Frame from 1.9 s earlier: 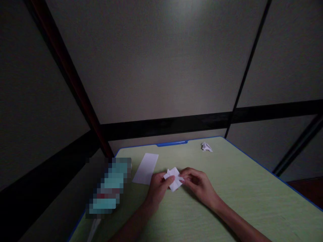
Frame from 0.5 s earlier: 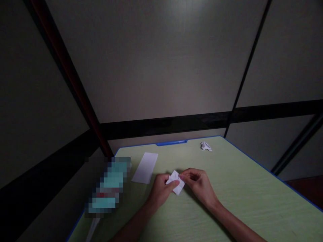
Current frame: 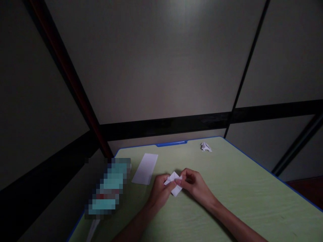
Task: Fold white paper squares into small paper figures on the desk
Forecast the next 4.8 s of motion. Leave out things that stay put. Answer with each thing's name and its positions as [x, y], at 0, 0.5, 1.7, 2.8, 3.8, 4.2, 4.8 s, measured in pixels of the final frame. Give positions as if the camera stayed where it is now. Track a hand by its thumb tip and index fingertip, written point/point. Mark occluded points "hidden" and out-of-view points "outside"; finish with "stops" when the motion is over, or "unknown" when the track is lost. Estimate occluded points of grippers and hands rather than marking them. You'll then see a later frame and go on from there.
left hand: [178, 181]/[176, 188] [179, 183]/[178, 187] [177, 180]/[179, 180] [176, 177]/[177, 180] [177, 181]/[180, 187] [178, 179]/[179, 179] [167, 192]/[183, 186]
right hand: [177, 180]/[182, 181] [179, 178]/[184, 188] [179, 184]/[179, 186] [178, 180]/[181, 186] [180, 184]/[181, 189] [178, 180]/[183, 183] [186, 190]/[181, 191]

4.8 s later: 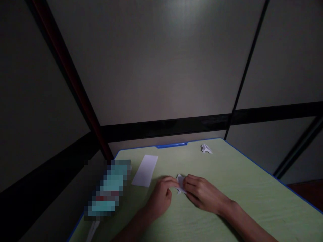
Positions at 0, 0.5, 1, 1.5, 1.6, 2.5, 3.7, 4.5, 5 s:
left hand: [167, 194]/[183, 188] [168, 193]/[181, 194] [169, 194]/[184, 194] [173, 195]/[188, 193] [174, 194]/[189, 194] [173, 196]/[189, 193] [176, 197]/[189, 194] [178, 197]/[186, 197] [175, 197]/[187, 198]
right hand: [186, 192]/[181, 193] [184, 186]/[182, 196] [185, 185]/[182, 188] [186, 185]/[186, 189] [186, 186]/[187, 189] [189, 184]/[190, 188] [191, 187]/[190, 192] [190, 189]/[184, 194] [195, 193]/[186, 198]

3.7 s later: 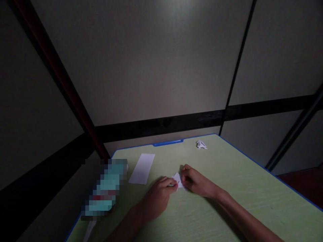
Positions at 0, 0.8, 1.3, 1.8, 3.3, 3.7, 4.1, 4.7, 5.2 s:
left hand: [172, 192]/[184, 189] [173, 192]/[181, 192] [170, 193]/[183, 193] [172, 195]/[183, 191] [169, 194]/[182, 186] [170, 196]/[184, 188] [183, 214]/[186, 188] [188, 216]/[188, 187] [183, 210]/[188, 185]
right hand: [187, 182]/[185, 187] [186, 184]/[180, 189] [190, 188]/[181, 193] [191, 189]/[182, 192] [189, 188]/[182, 188] [189, 186]/[184, 187] [188, 182]/[186, 180] [189, 183]/[184, 183] [188, 183]/[184, 184]

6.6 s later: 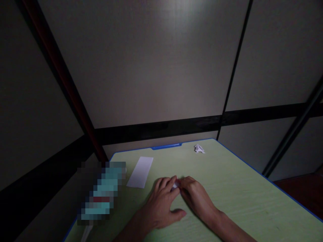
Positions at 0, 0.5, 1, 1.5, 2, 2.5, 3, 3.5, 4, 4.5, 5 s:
left hand: [185, 216]/[182, 192] [186, 219]/[185, 191] [181, 217]/[183, 191] [181, 218]/[183, 189] [182, 218]/[181, 184] [181, 218]/[182, 187] [181, 221]/[184, 190] [181, 223]/[183, 190] [181, 222]/[182, 192] [181, 221]/[182, 190] [182, 220]/[184, 192]
right hand: [180, 188]/[176, 191] [181, 188]/[177, 190] [181, 188]/[178, 190] [184, 187]/[181, 191] [181, 191]/[180, 194] [186, 193]/[181, 196] [187, 197]/[181, 191] [182, 196]/[178, 186] [178, 194]/[174, 179] [185, 202]/[182, 191] [186, 203]/[185, 195]

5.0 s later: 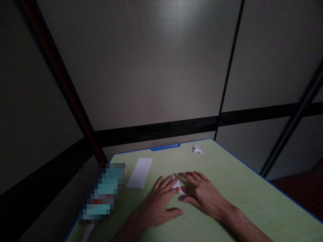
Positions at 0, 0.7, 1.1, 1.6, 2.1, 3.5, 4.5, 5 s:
folded white paper figure: [177, 186] [178, 191] stops
left hand: [180, 218]/[182, 191] [178, 207]/[181, 191] [177, 207]/[183, 198] [174, 211]/[178, 210] [173, 210]/[177, 210] [174, 212]/[184, 199] [173, 215]/[185, 208] [173, 216]/[184, 210]
right hand: [184, 201]/[183, 194] [183, 201]/[180, 193] [185, 191]/[180, 195] [183, 188]/[183, 195] [181, 186]/[179, 189] [184, 186]/[180, 188] [181, 186]/[184, 187] [180, 186]/[184, 187]

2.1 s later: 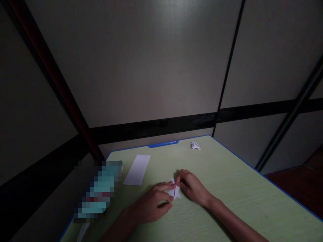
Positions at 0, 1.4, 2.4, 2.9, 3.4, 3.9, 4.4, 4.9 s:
folded white paper figure: [175, 190] [174, 189] [175, 189] [175, 188] [175, 189] [175, 191] [176, 187] [170, 181]
left hand: [170, 206]/[175, 206] [171, 208]/[182, 196] [171, 211]/[182, 204] [171, 212]/[181, 206] [166, 214]/[179, 201] [168, 210]/[180, 199] [165, 195]/[174, 184] [164, 180]/[163, 189]
right hand: [178, 183]/[177, 186] [181, 183]/[178, 185] [178, 183]/[181, 183] [177, 183]/[181, 183] [178, 180]/[182, 182] [178, 182]/[180, 179] [175, 183]/[179, 183] [171, 184]/[177, 183]

